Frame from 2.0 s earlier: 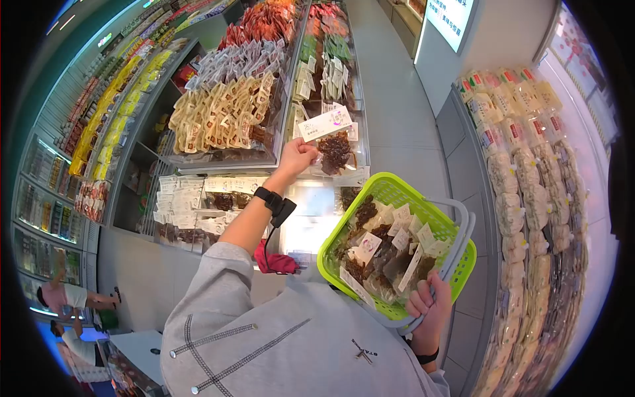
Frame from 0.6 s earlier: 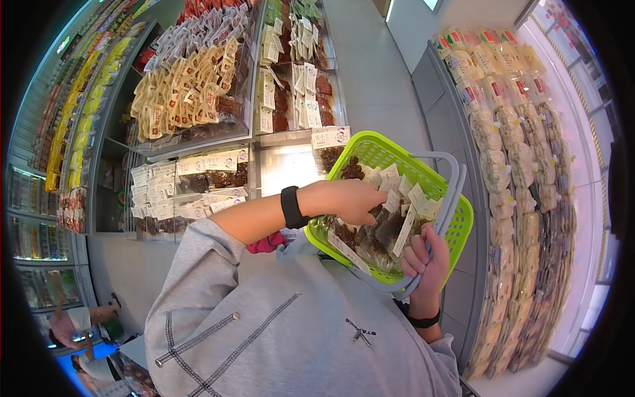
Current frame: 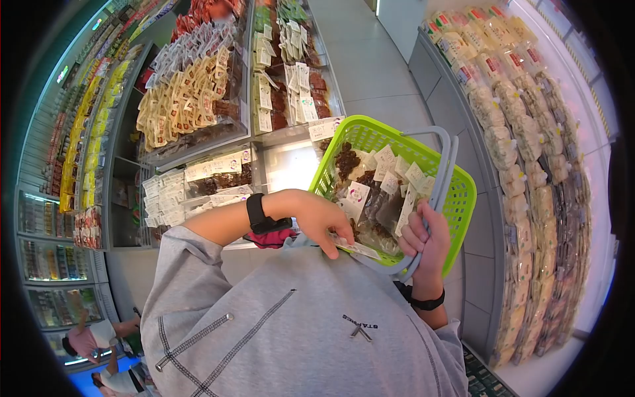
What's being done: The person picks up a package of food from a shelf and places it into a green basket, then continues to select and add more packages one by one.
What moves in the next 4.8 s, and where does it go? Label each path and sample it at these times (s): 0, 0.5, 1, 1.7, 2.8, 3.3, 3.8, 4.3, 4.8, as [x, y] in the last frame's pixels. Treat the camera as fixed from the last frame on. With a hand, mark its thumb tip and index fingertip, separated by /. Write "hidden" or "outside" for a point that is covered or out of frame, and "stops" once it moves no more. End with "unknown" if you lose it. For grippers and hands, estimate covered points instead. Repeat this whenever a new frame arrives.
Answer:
green plastic shopping basket: [391, 197] [391, 197] [389, 198] [403, 199] [428, 208] [428, 207] [417, 204] [378, 191] [367, 173]
clear snack packets with white labels: [361, 244] [348, 174] [365, 172] [366, 174] [429, 204] [424, 212] [415, 167] [274, 113] [287, 144]
left hand: [337, 253]/[349, 240] [334, 158]/[334, 152] [366, 173]/[379, 137] [347, 185]/[371, 171] [431, 193]/[430, 162] [422, 204]/[426, 183] [422, 170]/[420, 164] [260, 106]/[260, 100] [276, 140]/[273, 135]
right hand: [428, 203]/[425, 216] [429, 203]/[424, 210] [429, 200]/[424, 208] [430, 200]/[425, 206] [420, 200]/[415, 201] [418, 199]/[413, 201] [423, 199]/[418, 202] [420, 196]/[417, 202] [421, 193]/[415, 197]

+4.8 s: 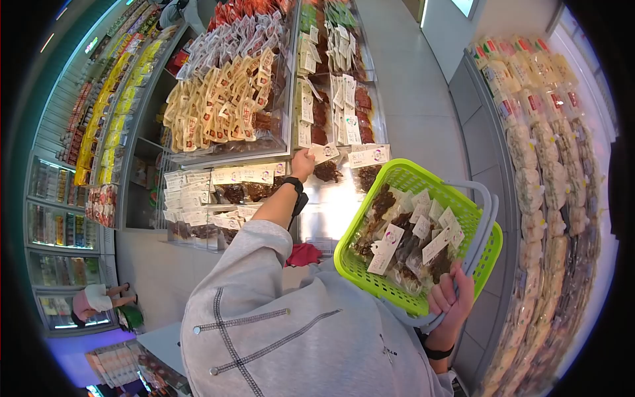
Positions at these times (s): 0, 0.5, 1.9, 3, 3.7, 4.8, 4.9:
green plastic shopping basket: [417, 238] [413, 230] [406, 231] [397, 239] [401, 237] [451, 264] [452, 265]
clear snack packets with white labels: [324, 163] [323, 175] [321, 171] [315, 167] [313, 178] [365, 214] [365, 214]
left hand: [314, 158]/[311, 152] [317, 169]/[300, 169] [313, 164]/[304, 159] [302, 160]/[302, 155] [339, 191]/[336, 191] [403, 242]/[408, 221] [400, 242]/[409, 217]

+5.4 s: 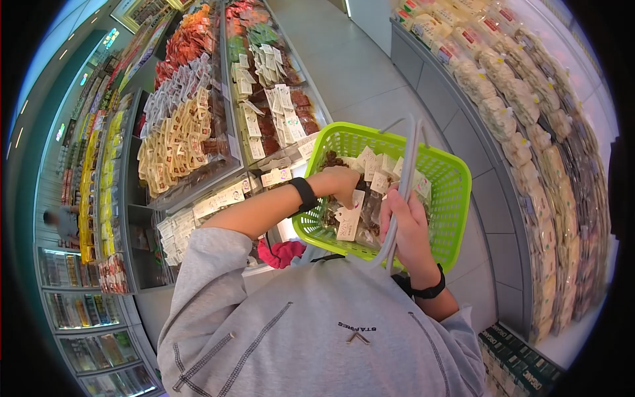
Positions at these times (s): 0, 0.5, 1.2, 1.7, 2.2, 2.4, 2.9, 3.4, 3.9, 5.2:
green plastic shopping basket: [382, 197] [378, 198] [378, 198] [387, 198] [391, 200] [392, 200] [388, 200] [380, 201] [363, 202] [339, 173]
clear snack packets with white labels: [345, 214] [339, 183] [346, 182] [348, 172] [355, 156] [355, 157] [359, 158] [344, 165] [278, 109] [292, 174]
left hand: [350, 208]/[344, 192] [339, 159]/[332, 152] [330, 165]/[335, 149] [335, 158]/[339, 146] [359, 138]/[361, 118] [342, 144]/[345, 128] [350, 142]/[344, 140] [355, 149]/[352, 137] [257, 104]/[254, 93] [300, 167]/[299, 165]
right hand: [394, 192]/[387, 191] [394, 189]/[388, 194] [390, 189]/[383, 189] [393, 190]/[386, 189] [397, 188]/[389, 192] [393, 190]/[387, 194] [389, 192]/[383, 192] [390, 191]/[383, 191] [395, 189]/[388, 190] [395, 177]/[387, 180]

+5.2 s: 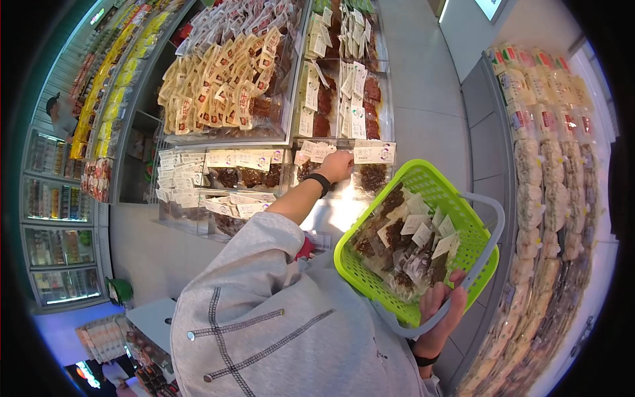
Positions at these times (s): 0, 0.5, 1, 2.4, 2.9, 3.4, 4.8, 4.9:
green plastic shopping basket: [415, 242] [428, 247] [433, 257] [437, 267] [435, 289] [434, 311] [410, 269] [411, 267]
clear snack packets with white labels: [332, 167] [305, 164] [308, 161] hidden [327, 198] [327, 198] hidden hidden
clear snack packet with white label: hidden hidden hidden [422, 251] [406, 237] [411, 236] [322, 172] [323, 173]
left hand: [345, 167]/[345, 164] [330, 172]/[328, 168] [327, 170]/[329, 164] [370, 192]/[372, 183] [410, 259]/[409, 221] [416, 238]/[416, 226] [306, 161]/[307, 155] [303, 163]/[306, 154]
right hand: [465, 287]/[453, 277] [466, 285]/[456, 276] [464, 286]/[455, 277] [454, 289]/[445, 283] [392, 334]/[407, 314] [397, 345]/[408, 330] [393, 328]/[404, 319] [393, 328]/[405, 318]

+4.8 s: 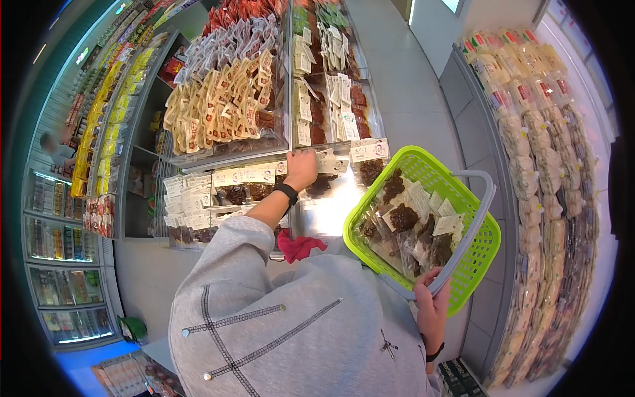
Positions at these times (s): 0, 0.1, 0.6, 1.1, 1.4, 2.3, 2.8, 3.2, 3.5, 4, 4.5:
green plastic shopping basket: [421, 228] [422, 227] [421, 218] [417, 216] [417, 216] [406, 233] [390, 237] [395, 235] [394, 234] [376, 232] [377, 232]
clear snack packet with white label: [325, 174] [326, 174] [322, 165] [309, 161] [308, 162] [309, 173] stops
bunch of clear snack packets with white labels: hidden hidden hidden hidden hidden [428, 240] [417, 241] [420, 237] [413, 243] [387, 253] [357, 251]
left hand: [309, 165]/[310, 160] [307, 168]/[308, 159] [338, 179]/[343, 171] [327, 175]/[326, 171] [325, 177]/[328, 173] [333, 244]/[331, 219] [326, 261]/[326, 231] [324, 260]/[328, 229] [318, 255]/[326, 228] [315, 255]/[326, 211] [334, 256]/[334, 253]
right hand: [419, 287]/[428, 276] [419, 287]/[428, 275] [417, 283]/[427, 268] [415, 281]/[424, 266] [414, 279]/[424, 264] [434, 284]/[436, 246] [424, 229]/[429, 210] [425, 229]/[436, 210] [421, 240]/[439, 215] [399, 252]/[407, 242] [397, 243]/[407, 234]

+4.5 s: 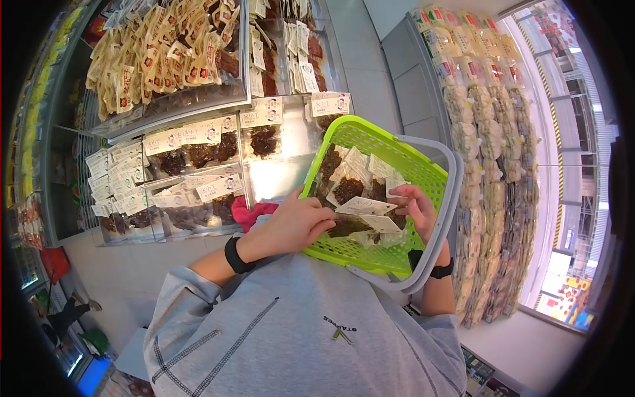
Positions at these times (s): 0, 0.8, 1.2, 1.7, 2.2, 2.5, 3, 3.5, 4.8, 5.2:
green plastic shopping basket: [375, 195] [370, 194] [371, 195] [359, 203] [360, 199] [361, 198] [360, 196] [361, 195] [379, 197] [379, 198]
bunch of clear snack packets with white labels: [359, 217] [349, 187] [362, 188] [327, 182] [276, 121] [273, 127] [274, 126] [263, 124] [265, 131] [265, 131]
left hand: [332, 226]/[329, 223] [330, 205]/[329, 206] [332, 208]/[339, 198] [305, 191]/[309, 167] [262, 126]/[259, 119] [258, 137]/[247, 119] [305, 143]/[303, 140] [278, 140]/[279, 139] [330, 236]/[339, 212] [335, 238]/[345, 203]
right hand: [398, 205]/[397, 194] [408, 208]/[402, 193] [358, 224]/[389, 169] [379, 225]/[400, 173] [445, 231]/[429, 214] [442, 233]/[428, 215] [440, 230]/[427, 213] [421, 227]/[416, 211] [378, 204]/[381, 206] [382, 189]/[378, 187]

